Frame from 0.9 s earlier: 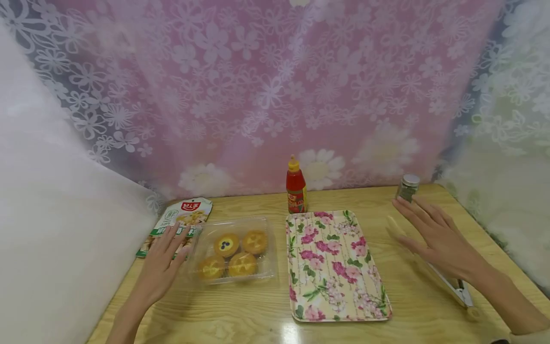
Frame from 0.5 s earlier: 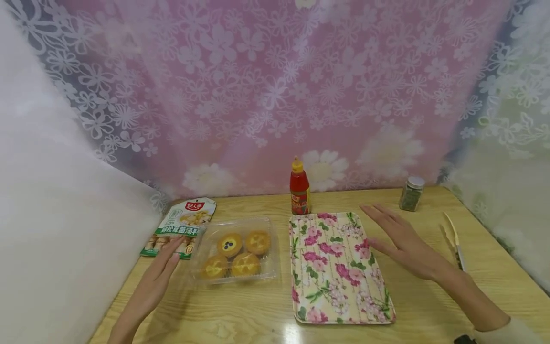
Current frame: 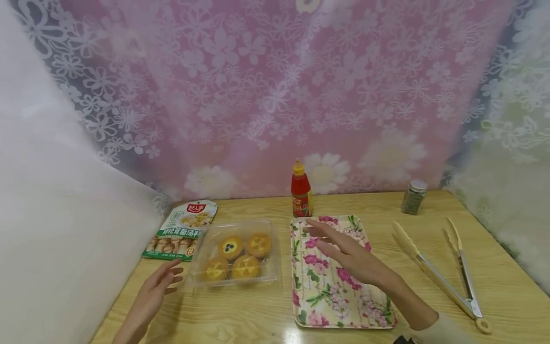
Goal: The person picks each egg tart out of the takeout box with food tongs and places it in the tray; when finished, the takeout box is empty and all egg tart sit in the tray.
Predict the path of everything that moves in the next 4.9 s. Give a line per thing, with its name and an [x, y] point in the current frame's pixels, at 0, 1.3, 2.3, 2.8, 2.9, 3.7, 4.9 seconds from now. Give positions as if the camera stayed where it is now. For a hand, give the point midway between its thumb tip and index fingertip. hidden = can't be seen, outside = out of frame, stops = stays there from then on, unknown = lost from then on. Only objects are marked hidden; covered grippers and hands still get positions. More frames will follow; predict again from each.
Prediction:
left hand: [185, 263] [198, 281] [200, 281] [197, 281] [196, 280] [197, 283] [200, 284]
right hand: [318, 229] [199, 296] [190, 293] [188, 298] [189, 298] [195, 294] [188, 295]

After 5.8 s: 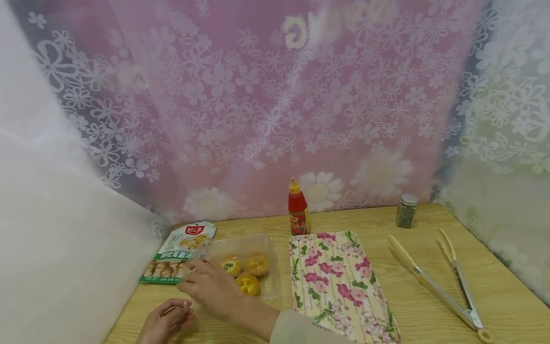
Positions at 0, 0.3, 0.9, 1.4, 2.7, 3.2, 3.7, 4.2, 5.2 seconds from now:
left hand: [199, 302] [200, 302] [199, 304] [199, 302] [200, 303] [200, 301] [195, 299] [191, 286] [195, 279]
right hand: [193, 288] [202, 267] [229, 229] [248, 212] [281, 227] [282, 231] [288, 231] [304, 228] [393, 242]

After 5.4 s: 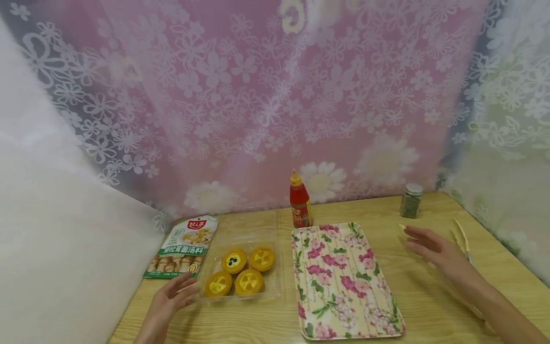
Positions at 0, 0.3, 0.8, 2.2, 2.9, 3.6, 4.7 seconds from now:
metal food tongs with cream tips: [460, 254] [460, 254] [460, 254] [443, 261] [420, 253] [399, 254] [334, 251]
right hand: [412, 234] [439, 239] [463, 245] [458, 256] [437, 249] [413, 250] [343, 242]

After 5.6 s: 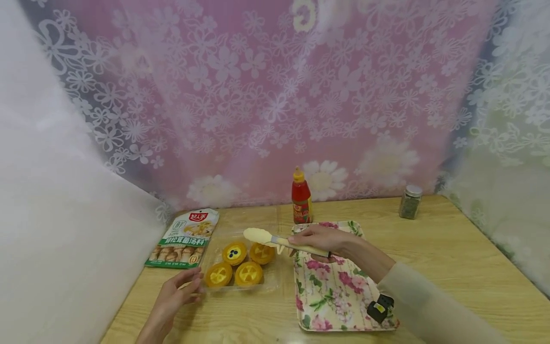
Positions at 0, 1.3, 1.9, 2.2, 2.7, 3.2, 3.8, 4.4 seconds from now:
metal food tongs with cream tips: [288, 245] [269, 246] [272, 247] [273, 247] [275, 241] [295, 232] [333, 229] [350, 238]
egg tart with blueberries: [235, 253] [234, 254] [234, 254] [235, 253] [233, 243] [247, 229] [286, 220] [306, 229]
right hand: [295, 245] [271, 245] [272, 245] [273, 244] [278, 236] [298, 226] [337, 223] [355, 232]

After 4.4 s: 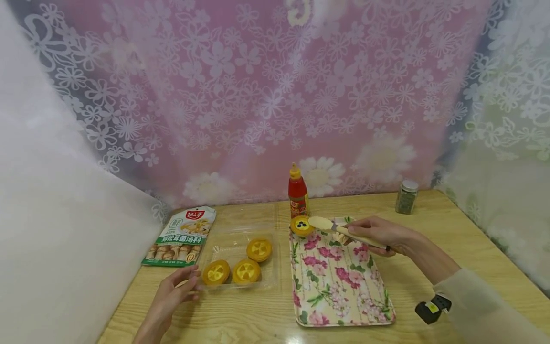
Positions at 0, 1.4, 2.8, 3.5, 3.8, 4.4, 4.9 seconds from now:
metal food tongs with cream tips: [347, 234] [351, 236] [338, 222] [300, 233] [294, 237] [288, 234] [287, 234]
right hand: [352, 228] [356, 230] [349, 226] [310, 232] [304, 239] [295, 235] [291, 233]

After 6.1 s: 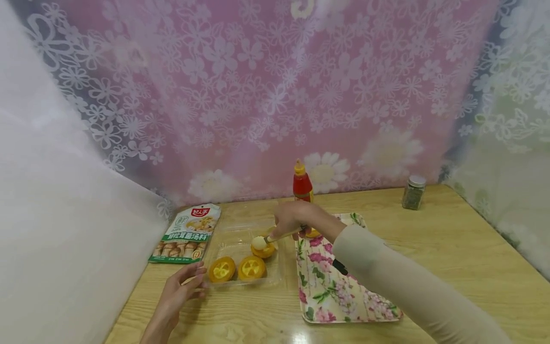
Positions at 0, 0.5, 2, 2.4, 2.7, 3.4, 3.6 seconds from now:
metal food tongs with cream tips: [276, 235] [272, 235] [279, 232] [296, 222] [314, 215] [370, 213] [376, 219]
egg tart with yellow fruit pieces: [264, 247] [264, 247] [264, 240] [272, 229] [286, 220] [339, 217] [346, 222]
right hand: [285, 235] [282, 237] [291, 235] [303, 225] [321, 216] [375, 212] [381, 218]

